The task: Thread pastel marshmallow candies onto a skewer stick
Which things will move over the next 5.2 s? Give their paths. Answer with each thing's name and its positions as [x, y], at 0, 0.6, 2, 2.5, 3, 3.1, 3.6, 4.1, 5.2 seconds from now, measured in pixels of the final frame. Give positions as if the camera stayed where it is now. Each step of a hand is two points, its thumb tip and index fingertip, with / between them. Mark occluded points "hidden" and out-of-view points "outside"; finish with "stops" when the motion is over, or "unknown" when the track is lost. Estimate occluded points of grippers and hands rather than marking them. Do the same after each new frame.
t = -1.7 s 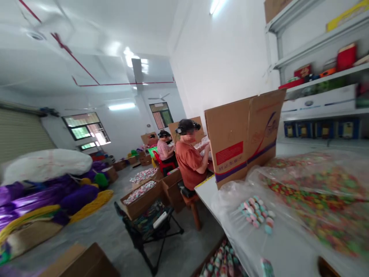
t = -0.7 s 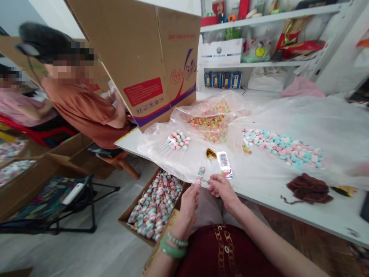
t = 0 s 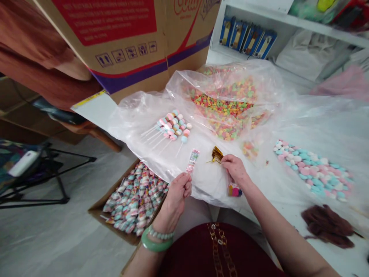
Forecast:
wrapped marshmallow skewer: [191, 163] [193, 166] hidden hidden hidden [184, 209] [180, 227] hidden hidden
clear printed candy wrapper: hidden hidden hidden hidden hidden hidden [233, 185] [231, 165] [207, 180]

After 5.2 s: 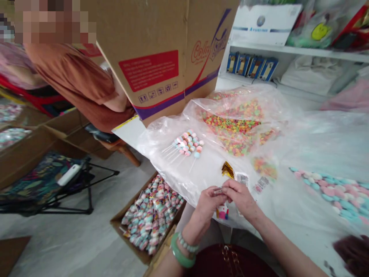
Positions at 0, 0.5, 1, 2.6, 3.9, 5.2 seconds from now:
pastel marshmallow skewer: [198, 152] [197, 152] [206, 161] hidden [214, 187] [216, 185]
clear printed candy wrapper: [220, 192] [180, 182] [175, 170] [203, 185] [198, 192] [204, 193]
left hand: [230, 199]/[228, 192] [190, 186]/[187, 186] [189, 166]/[183, 169] [208, 179]/[209, 177] [206, 188]/[211, 184] [213, 199]/[212, 187]
right hand: [225, 189]/[226, 195] [196, 161]/[199, 164] [217, 176]/[217, 178] unknown

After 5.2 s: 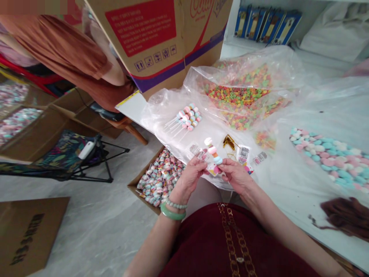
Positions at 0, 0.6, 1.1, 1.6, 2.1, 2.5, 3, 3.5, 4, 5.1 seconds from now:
pastel marshmallow skewer: [213, 152] [206, 153] [212, 156] [217, 158] [218, 157] [215, 160] [212, 163] [212, 166] [210, 165] [207, 167]
clear printed candy wrapper: [202, 156] [201, 157] [199, 159] [194, 157] [193, 155] [194, 156] [192, 153] [197, 151] [193, 153] [192, 151]
left hand: [210, 164]/[210, 155] [210, 158]/[210, 162] [196, 157]/[197, 158] [192, 156]/[195, 155] [193, 156]/[195, 157] [194, 156]/[196, 156] [200, 156]/[202, 155] [204, 157]/[206, 157] [203, 155]/[206, 159] [198, 152]/[205, 154]

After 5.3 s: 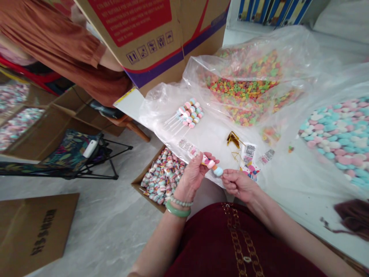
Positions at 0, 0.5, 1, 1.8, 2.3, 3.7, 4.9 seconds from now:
clear printed candy wrapper: [193, 152] [192, 153] [192, 154] [193, 151] [197, 154] [194, 151] [202, 151]
left hand: [201, 153]/[208, 155] [199, 152]/[207, 155] [202, 153]/[209, 156] [202, 153]/[208, 155] [204, 152]/[213, 157] [202, 149]/[202, 145] [208, 150]/[209, 151]

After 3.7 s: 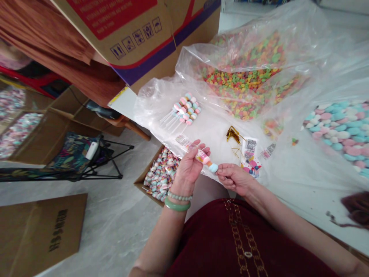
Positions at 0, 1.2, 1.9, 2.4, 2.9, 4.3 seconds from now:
pastel marshmallow skewer: [207, 162] [211, 160] [214, 156] [208, 161] [213, 160] [209, 161]
clear printed candy wrapper: [192, 149] [200, 149] [202, 146] [196, 149] [199, 149] [196, 150]
left hand: [200, 148]/[199, 142] [206, 148]/[207, 149] [220, 156]/[219, 157] [196, 146]/[204, 145] [203, 150]/[208, 151] [194, 142]/[201, 143]
right hand: [218, 174]/[221, 174] [218, 171]/[221, 171] [225, 167]/[221, 171] [221, 174]/[220, 181] [225, 173]/[224, 180] [222, 174]/[222, 178]

